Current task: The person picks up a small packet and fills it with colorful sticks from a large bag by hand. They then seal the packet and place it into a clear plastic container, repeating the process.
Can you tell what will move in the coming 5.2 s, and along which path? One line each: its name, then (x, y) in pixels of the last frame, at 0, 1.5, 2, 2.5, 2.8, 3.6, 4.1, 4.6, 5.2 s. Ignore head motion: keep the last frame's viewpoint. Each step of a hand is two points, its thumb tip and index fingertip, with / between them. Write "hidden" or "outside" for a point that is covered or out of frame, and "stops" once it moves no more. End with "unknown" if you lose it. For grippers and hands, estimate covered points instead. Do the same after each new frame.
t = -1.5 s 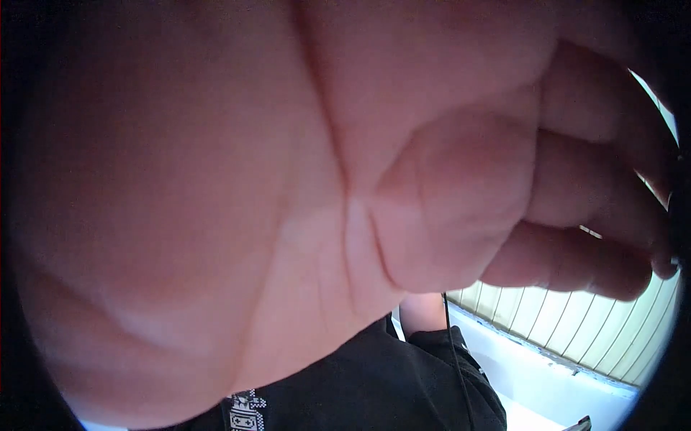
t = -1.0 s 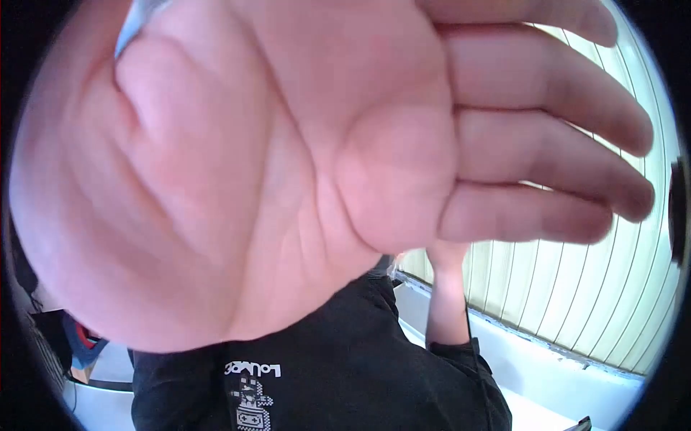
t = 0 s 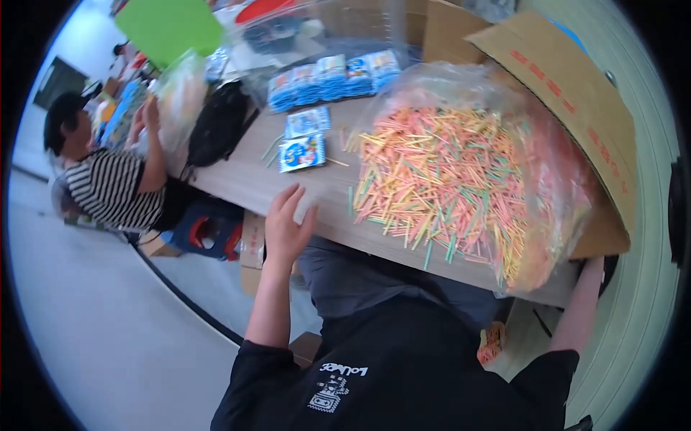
small blue printed packet: (302, 152) (323, 191) (469, 315) (474, 335) (471, 337) (463, 351) (469, 355) (468, 363) (458, 336)
left hand: (312, 207)/(303, 190) (312, 193)/(310, 187) (454, 311)/(460, 304) (456, 325)/(459, 322) (457, 329)/(460, 327) (448, 356)/(464, 333) (446, 361)/(465, 333) (450, 360)/(458, 346) (442, 319)/(444, 316)
right hand: (590, 194)/(604, 182) (542, 324)/(564, 311) (470, 318)/(489, 283) (480, 330)/(490, 324) (472, 330)/(483, 314) (468, 350)/(470, 346) (460, 363)/(462, 359) (450, 382)/(454, 372) (458, 355)/(461, 336)

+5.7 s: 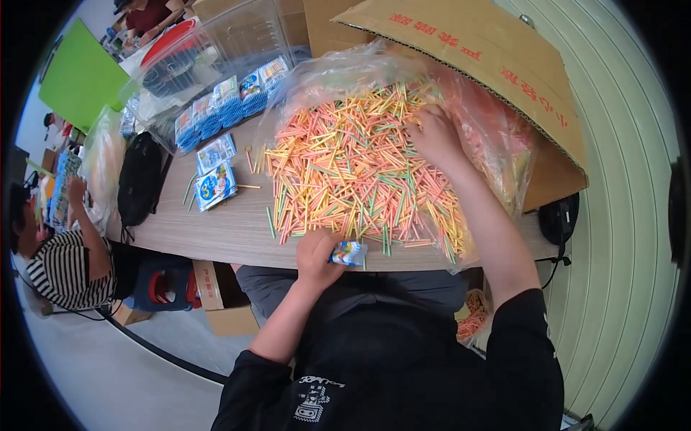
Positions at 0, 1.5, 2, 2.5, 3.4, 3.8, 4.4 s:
small blue printed packet: (348, 254) (354, 257) (351, 258) (356, 262) stops
bunch of mostly pink sticks: hidden (420, 100) (428, 233) (438, 275) (438, 284) stops
left hand: (344, 247)/(341, 239) (349, 253)/(347, 245) (355, 256)/(348, 247) (357, 256)/(351, 249) stops
right hand: (411, 127)/(417, 113) (414, 111)/(428, 109) (393, 227)/(420, 235) (395, 265)/(420, 266) (395, 278)/(421, 272) (391, 278)/(419, 273) (392, 280)/(416, 274)

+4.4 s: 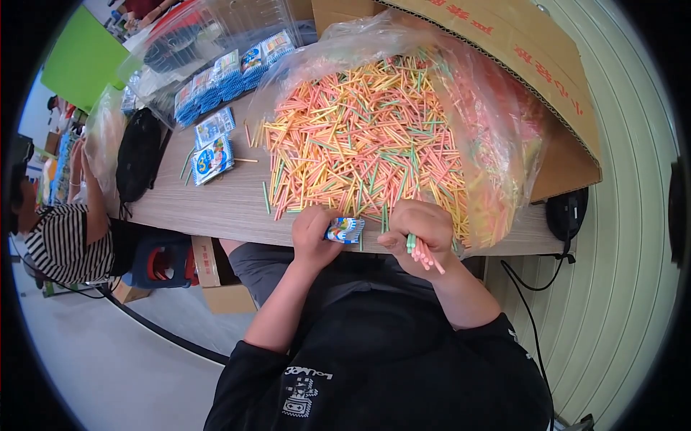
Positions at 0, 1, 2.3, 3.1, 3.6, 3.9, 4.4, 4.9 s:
small blue printed packet: (344, 231) (345, 230) (326, 236) (338, 239) (336, 239) (346, 227) (271, 185) (249, 43)
bunch of mostly pink sticks: (422, 251) (371, 229) hidden hidden hidden hidden hidden hidden
left hand: (343, 225)/(338, 217) (346, 225)/(339, 214) (344, 243)/(321, 224) (337, 243)/(341, 226) (338, 239)/(343, 226) (338, 236)/(342, 223) (276, 181)/(276, 176) (248, 52)/(245, 46)
right hand: (369, 240)/(398, 237) (381, 229)/(387, 224) (349, 239)/(349, 223) (358, 236)/(360, 224) (357, 235)/(363, 221) (355, 236)/(360, 218) (352, 242)/(362, 220) (349, 253)/(357, 229)

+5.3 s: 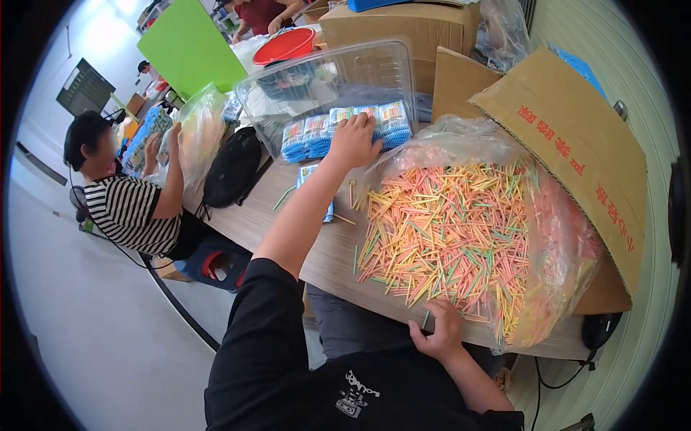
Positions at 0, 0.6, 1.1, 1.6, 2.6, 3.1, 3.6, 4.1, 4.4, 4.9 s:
small blue printed packet: (329, 208) (310, 215) (310, 222) (434, 342) (454, 350) (440, 357) (432, 355) (434, 357) (429, 345) (411, 322)
left hand: (377, 141)/(373, 117) (317, 228)/(316, 213) (313, 219)/(313, 216) (420, 324)/(424, 322) (429, 343)/(427, 335) (427, 362)/(444, 335) (420, 338)/(423, 330) (430, 337)/(421, 337) (422, 328)/(414, 327) (415, 304)/(404, 304)
right hand: (412, 322)/(427, 305) (412, 324)/(425, 309) (417, 324)/(430, 310) (429, 324)/(440, 299) (448, 347)/(458, 336) (430, 363)/(437, 358) (414, 370)/(420, 355) (413, 373)/(422, 360) (414, 364)/(419, 342) (492, 190)/(503, 183)

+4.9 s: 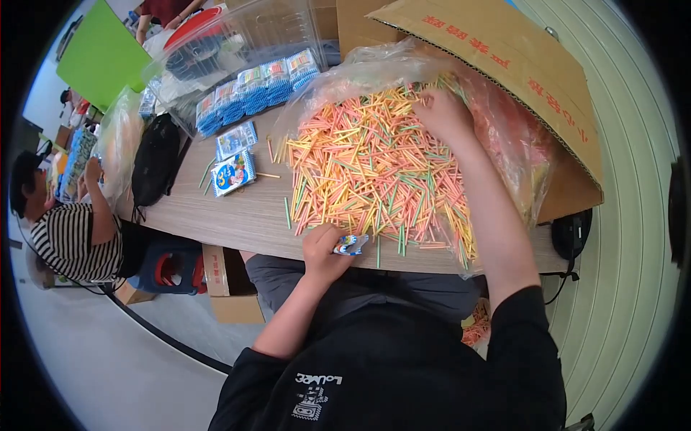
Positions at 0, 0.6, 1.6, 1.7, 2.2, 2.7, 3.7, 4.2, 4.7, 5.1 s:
small blue printed packet: (349, 246) (356, 252) (355, 251) (354, 250) (366, 249) (363, 258) (359, 251) (344, 250) stops
bunch of mostly green sticks: hidden hidden (439, 107) (445, 121) (427, 250) (429, 267) (421, 246) (423, 249) (412, 249) (414, 255)
left hand: (357, 238)/(345, 239) (359, 239)/(349, 243) (359, 242)/(350, 242) (358, 242)/(349, 242) (398, 259)/(386, 252) (391, 274)/(377, 264) (379, 262)/(366, 258) (361, 241)/(351, 241) stops
right hand: (411, 106)/(422, 99) (398, 64)/(411, 57) (418, 119)/(441, 124) (415, 122)/(433, 130) (387, 248)/(402, 246) (392, 260)/(407, 254) (390, 226)/(399, 233) (392, 226)/(395, 231) (384, 226)/(386, 233) (385, 231)/(389, 238)

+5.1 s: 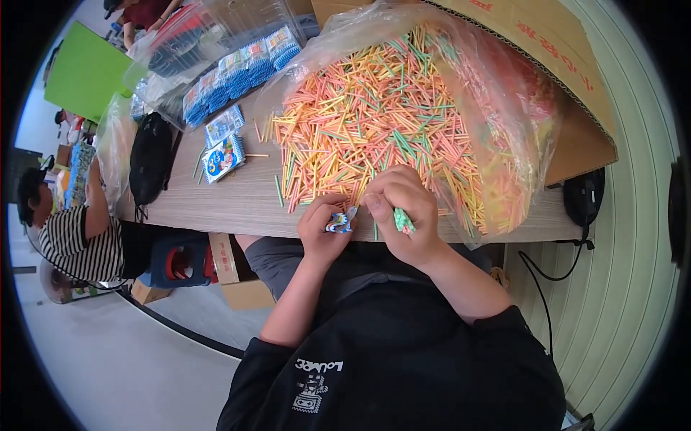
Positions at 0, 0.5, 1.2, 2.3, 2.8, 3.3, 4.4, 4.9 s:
small blue printed packet: (340, 222) (341, 221) (342, 222) (344, 222) (344, 222) (343, 221) (344, 204) (325, 214)
bunch of mostly green sticks: (403, 221) (405, 221) (409, 221) (426, 149) (424, 149) (430, 144) (348, 209) (325, 217)

